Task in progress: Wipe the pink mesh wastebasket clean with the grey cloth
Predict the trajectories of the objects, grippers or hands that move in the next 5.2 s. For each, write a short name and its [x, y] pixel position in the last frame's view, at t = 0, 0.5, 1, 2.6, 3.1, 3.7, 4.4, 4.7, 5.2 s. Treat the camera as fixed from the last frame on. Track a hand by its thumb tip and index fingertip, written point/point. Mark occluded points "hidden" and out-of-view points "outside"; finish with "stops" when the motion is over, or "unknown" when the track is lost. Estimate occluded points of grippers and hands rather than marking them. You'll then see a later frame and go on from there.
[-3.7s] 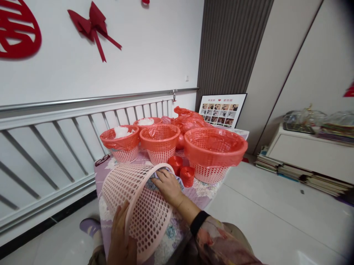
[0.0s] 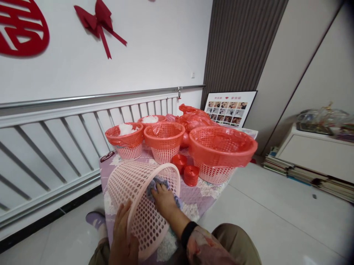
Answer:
pink mesh wastebasket: [143, 202] [143, 197] [144, 201] [143, 201] [146, 194] [147, 196] [148, 194] [148, 197] [150, 193]
grey cloth: [158, 188] [137, 226] [163, 197] [142, 209] [145, 199] [148, 189] [145, 206] [164, 176] [154, 204]
left hand: [131, 228]/[127, 204] [128, 230]/[126, 203] [130, 226]/[129, 203] [128, 218]/[134, 192] [136, 209]/[145, 183] [136, 206]/[146, 182] [139, 201]/[144, 179] [143, 194]/[147, 179] [145, 190]/[148, 177]
right hand: [157, 200]/[151, 190] [134, 237]/[130, 225] [167, 214]/[160, 200] [147, 205]/[142, 193] unknown

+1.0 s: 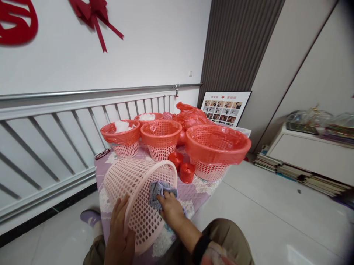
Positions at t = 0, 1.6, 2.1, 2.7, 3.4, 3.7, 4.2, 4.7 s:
pink mesh wastebasket: [140, 199] [139, 199] [143, 191] [143, 193] stops
grey cloth: [159, 194] [138, 206] [141, 196] [144, 186] [141, 203] [160, 173] [151, 201] [164, 171]
left hand: [126, 223]/[125, 201] [124, 216]/[130, 190] [132, 206]/[141, 181] [133, 203]/[142, 179] [135, 198]/[140, 176] [140, 192]/[143, 177] [142, 188]/[145, 175] [141, 189]/[144, 176]
right hand: [163, 210]/[157, 197] [143, 202]/[138, 190] unknown

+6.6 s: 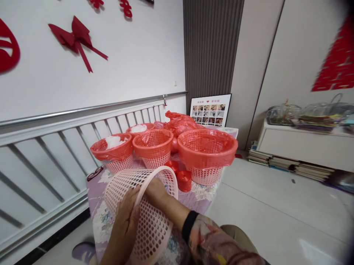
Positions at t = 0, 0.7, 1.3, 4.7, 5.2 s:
pink mesh wastebasket: [142, 206] [142, 206] [141, 210] [148, 214] [149, 217]
grey cloth: hidden [145, 214] [161, 185] [147, 239] [166, 204]
left hand: [137, 204]/[141, 190] [136, 205]/[140, 190] [136, 206]/[140, 192] [150, 208]/[157, 186] [152, 207]/[160, 185]
right hand: [142, 187]/[139, 187] [143, 232]/[142, 223] [165, 195]/[161, 189] [148, 240]/[139, 230] [164, 220]/[159, 210]

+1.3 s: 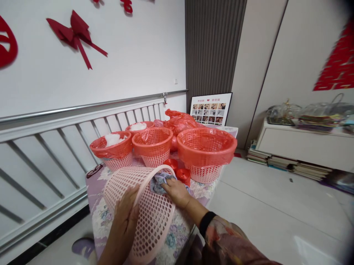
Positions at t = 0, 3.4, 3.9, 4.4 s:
pink mesh wastebasket: [140, 206] [147, 210] [148, 213] [147, 214]
grey cloth: [161, 183] [146, 234] [166, 201] [153, 224]
left hand: [136, 203]/[140, 189] [149, 205]/[157, 183] stops
right hand: [164, 192]/[161, 187] [148, 235]/[138, 225] [163, 216]/[159, 206] [156, 234]/[146, 221]

